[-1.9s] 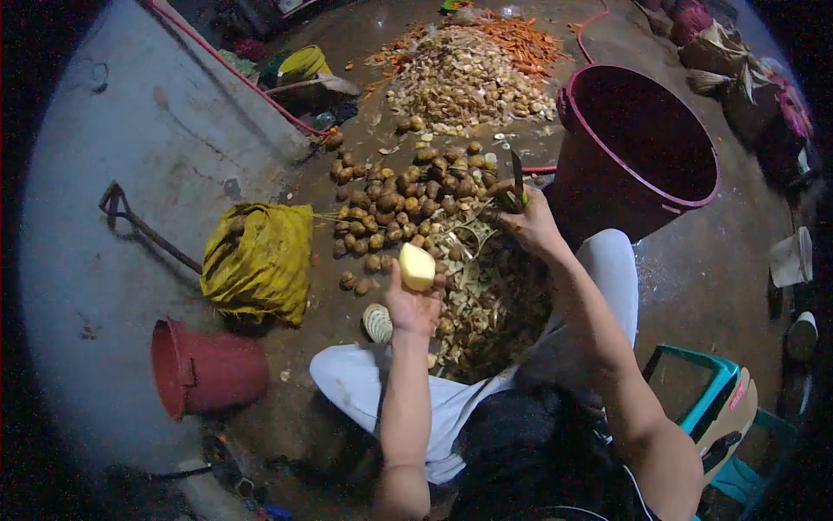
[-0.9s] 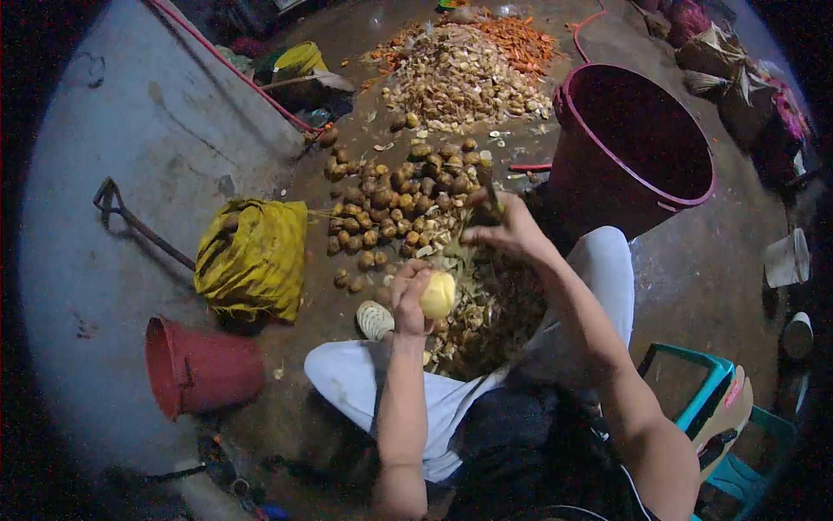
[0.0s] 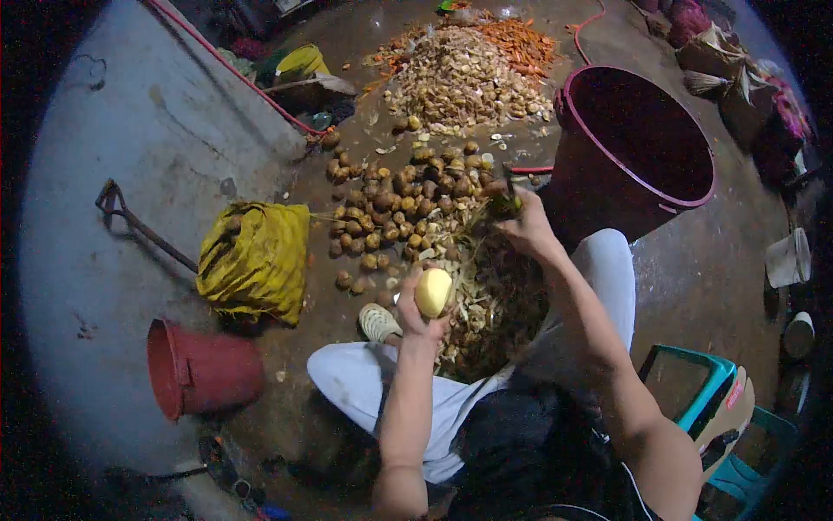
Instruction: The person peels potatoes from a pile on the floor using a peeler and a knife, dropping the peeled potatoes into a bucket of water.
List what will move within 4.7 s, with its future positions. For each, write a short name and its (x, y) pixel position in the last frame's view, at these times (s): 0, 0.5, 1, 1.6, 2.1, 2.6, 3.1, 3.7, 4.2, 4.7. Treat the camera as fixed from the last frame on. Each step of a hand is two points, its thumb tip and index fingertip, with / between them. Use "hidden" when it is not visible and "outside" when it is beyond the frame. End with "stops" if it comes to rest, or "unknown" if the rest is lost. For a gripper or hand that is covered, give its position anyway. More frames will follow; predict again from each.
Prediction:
peeled yellow potato: (433, 292) (406, 275) (421, 288) (436, 291) (429, 289) (418, 287) (413, 275) (431, 298) (501, 239) (620, 142)
green Y-shaped peeler: (474, 224) (459, 245) (453, 235) (456, 265) (458, 237) (440, 269) (468, 225) (476, 231) (590, 190) (652, 207)
green-handled knife: (512, 193) (494, 205) (500, 198) (496, 210) (503, 189) (486, 226) (504, 197) (522, 198) (628, 181) (676, 197)
left hand: (413, 272)/(429, 263) (382, 267)/(400, 256) (397, 275)/(411, 266) (414, 277)/(423, 269) (404, 277)/(418, 266) (394, 276)/(420, 261) (382, 262)/(406, 252) (408, 290)/(437, 273) (506, 239)/(502, 223) (623, 152)/(618, 130)
right hand: (486, 221)/(486, 193) (471, 236)/(474, 207) (469, 239)/(469, 212) (466, 249)/(469, 219) (474, 224)/(480, 200) (465, 253)/(460, 221) (480, 221)/(484, 201) (497, 216)/(503, 196) (602, 174)/(607, 159) (651, 190)/(661, 171)

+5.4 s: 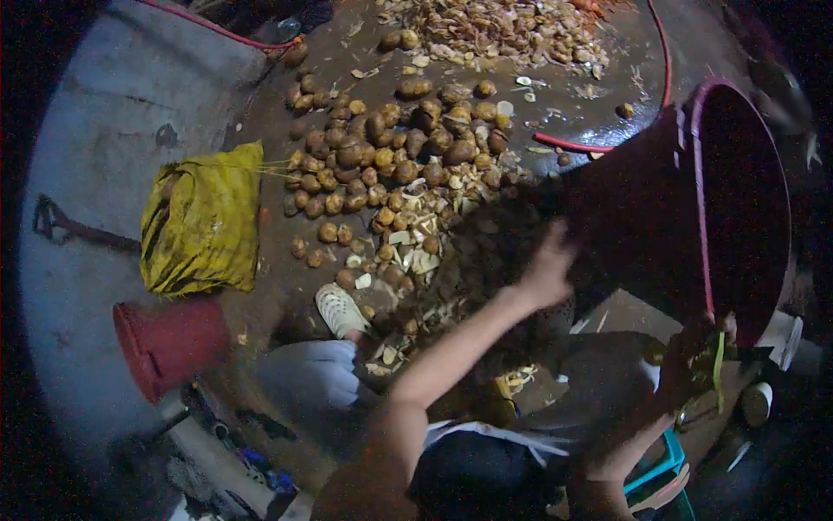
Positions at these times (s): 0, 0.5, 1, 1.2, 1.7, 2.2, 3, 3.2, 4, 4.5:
large brown potato: (349, 155) (360, 151) (361, 154) (379, 176) (422, 308) (373, 404) (385, 413) (387, 379) (383, 409) (374, 408)
green Y-shaped peeler: (704, 391) (603, 333) (570, 332) (552, 335) (504, 380) (476, 383) (460, 392) (463, 391) (410, 417) hidden
green-handled knife: (720, 358) (672, 295) (649, 298) (629, 313) (557, 343) (483, 359) (536, 362) (523, 363) (429, 400) (433, 381)
left hand: (573, 271)/(578, 228) (366, 162)/(350, 136) (359, 159)/(355, 142) (355, 188)/(369, 169) (375, 334)/(444, 288) (324, 429)/(378, 390) (356, 451)/(385, 400) (344, 412)/(383, 371) (411, 447)/(366, 404) (399, 452)/(363, 395)
right hand: (716, 344)/(723, 322) (620, 314)/(649, 281) (595, 320)/(631, 280) (588, 331)/(623, 292) (546, 370)/(560, 334) (512, 378)/(499, 346) (484, 381)/(493, 362) (491, 380)/(505, 352) (452, 417)/(432, 402) (467, 389)/(452, 371)

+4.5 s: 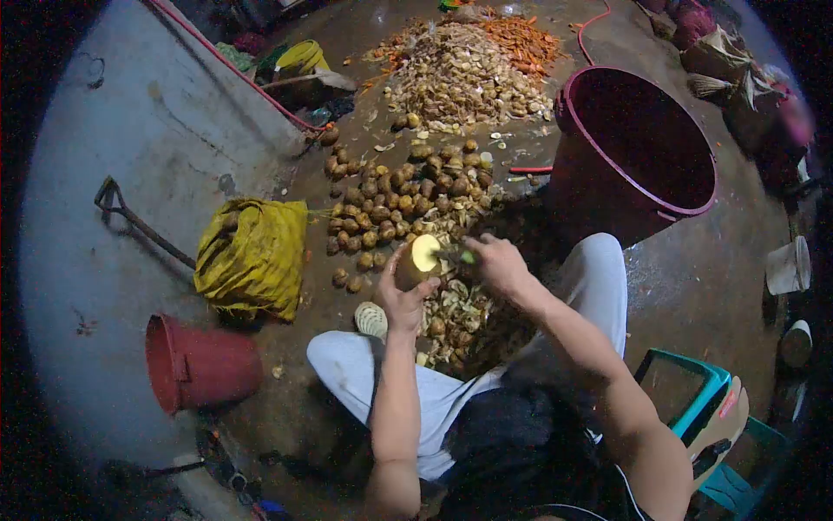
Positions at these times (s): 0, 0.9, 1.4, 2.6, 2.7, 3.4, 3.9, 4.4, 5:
large brown potato: (418, 263) (430, 263) (433, 266) (427, 265) (434, 267) (400, 262) (437, 273) stops
green Y-shaped peeler: hidden hidden hidden hidden hidden hidden (459, 263) (459, 247) (469, 235)
green-handled knife: (456, 255) (459, 248) (469, 228) (459, 261) (463, 256) (482, 239) (496, 214) (505, 194) (513, 188)
left hand: (437, 281)/(411, 247) (448, 285)/(414, 250) (454, 285)/(425, 242) (450, 281)/(411, 249) (452, 290)/(422, 252) (406, 286)/(382, 239) (447, 291)/(429, 252) (436, 300)/(433, 252) (424, 300)/(424, 252)
right hand: (479, 260)/(466, 243) (477, 260)/(465, 239) (489, 236)/(486, 230) (472, 265)/(454, 248) (474, 258)/(458, 245) (491, 258)/(481, 233) (465, 251)/(474, 220) (472, 238)/(479, 204) (480, 219)/(492, 195)

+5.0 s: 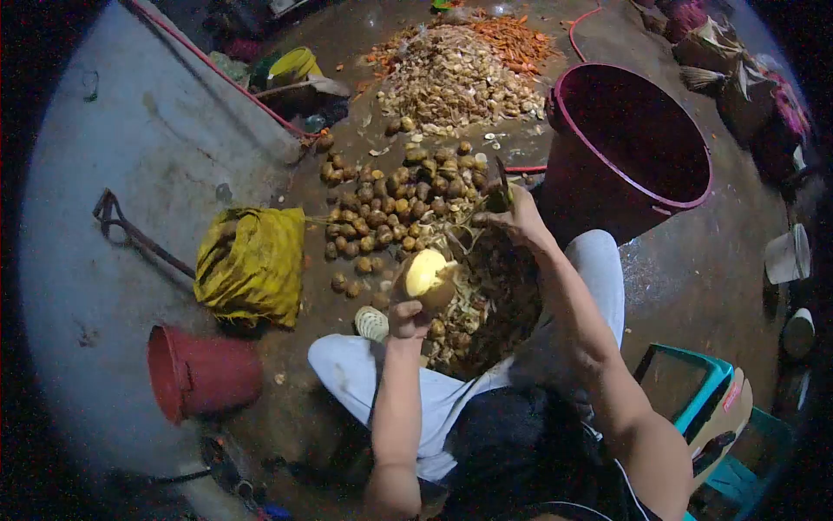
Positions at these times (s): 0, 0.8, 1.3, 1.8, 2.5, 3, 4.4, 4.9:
large brown potato: (427, 280) (423, 276) (413, 268) (427, 277) (415, 271) (417, 276) (416, 267) (416, 268)
green Y-shaped peeler: (463, 237) (463, 237) (433, 267) (439, 246) (455, 255) (457, 239) (459, 232) (436, 261)
green-handled knife: (505, 189) (508, 187) (457, 250) (454, 244) (495, 207) (500, 196) (509, 188) (491, 213)
left hand: (420, 303)/(419, 255) (419, 299)/(420, 258) (419, 285)/(398, 254) (426, 295)/(400, 257) (415, 287)/(390, 259) (403, 293)/(401, 259) (401, 294)/(408, 257) (422, 297)/(411, 265)
right hand: (473, 221)/(484, 196) (479, 220)/(488, 196) (476, 256)/(463, 238) (466, 264)/(457, 246) (468, 237)/(471, 217) (473, 222)/(476, 204) (472, 217)/(480, 201) (458, 238)/(466, 218)

